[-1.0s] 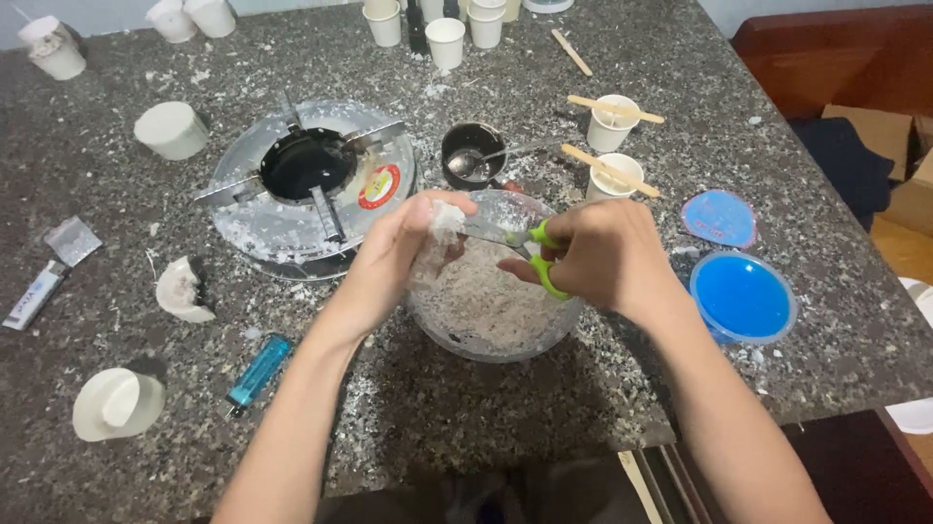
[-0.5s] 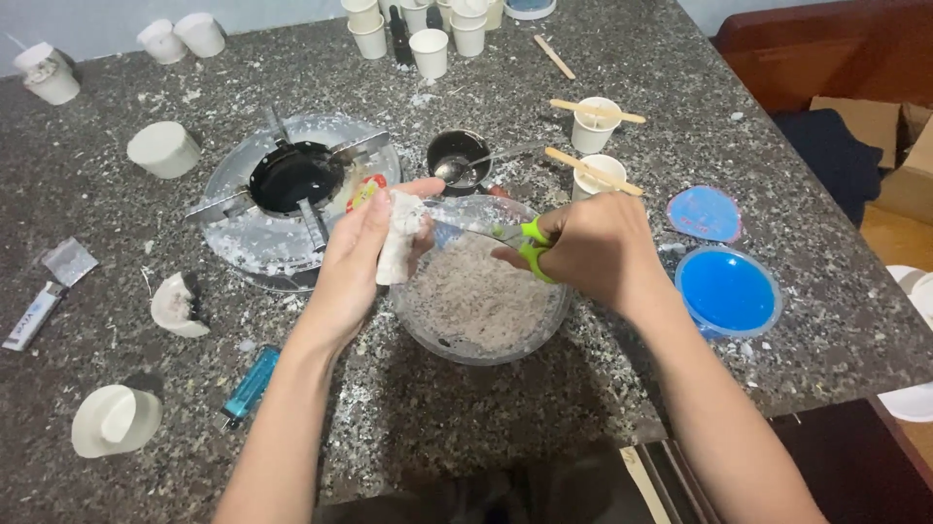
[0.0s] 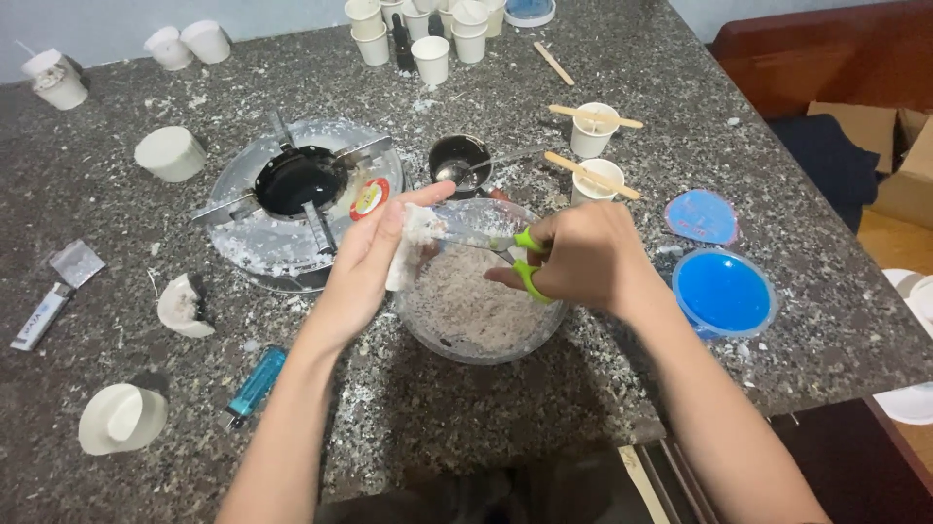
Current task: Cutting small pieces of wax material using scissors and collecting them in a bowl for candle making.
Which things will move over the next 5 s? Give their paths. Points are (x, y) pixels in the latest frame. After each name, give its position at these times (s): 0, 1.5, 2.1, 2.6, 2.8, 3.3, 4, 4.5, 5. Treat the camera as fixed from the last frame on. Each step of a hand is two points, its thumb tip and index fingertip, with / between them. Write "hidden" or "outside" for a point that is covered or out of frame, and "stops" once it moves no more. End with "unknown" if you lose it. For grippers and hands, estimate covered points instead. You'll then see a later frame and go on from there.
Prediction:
green-handled scissors: (507, 250) (534, 203) (556, 254) (554, 245) (557, 250) (565, 235) (556, 240) (552, 227) (582, 210)
white wax chunk: (413, 245) (403, 225) (451, 268) (474, 269) (498, 271) (505, 219) (506, 245) (464, 238) (393, 255)
left hand: (395, 203)/(448, 184) (421, 228)/(405, 178) (467, 288)/(472, 253) (497, 285)/(494, 254) (525, 291)/(526, 263) (536, 231)/(525, 196) (529, 258)/(519, 219) (515, 247)/(481, 220) (422, 236)/(384, 208)
right hand: (501, 274)/(540, 275) (589, 225)/(592, 219) (601, 269)/(607, 226) (600, 262)/(626, 226) (595, 269)/(620, 233) (606, 256)/(639, 225) (578, 259)/(620, 225) (589, 259)/(614, 213) (610, 255)/(655, 226)

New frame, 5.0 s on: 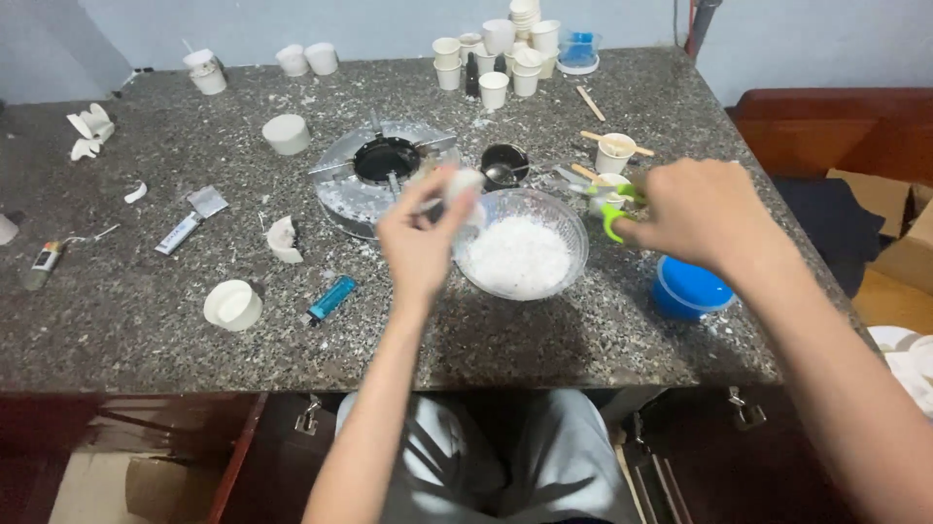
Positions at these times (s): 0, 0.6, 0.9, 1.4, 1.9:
green-handled scissors: (599, 196) (585, 237) (574, 226) (538, 238) (501, 251)
white wax chunk: (462, 196) (313, 254) (320, 247) stops
left hand: (485, 186)/(462, 164) (314, 261)/(297, 247) (330, 253)/(311, 242) (473, 252)/(470, 246) (485, 228)/(515, 224)
right hand: (616, 230)/(653, 217) (603, 263)/(619, 242) (587, 251)/(602, 253) (557, 268)/(544, 256) (498, 284)/(490, 273)

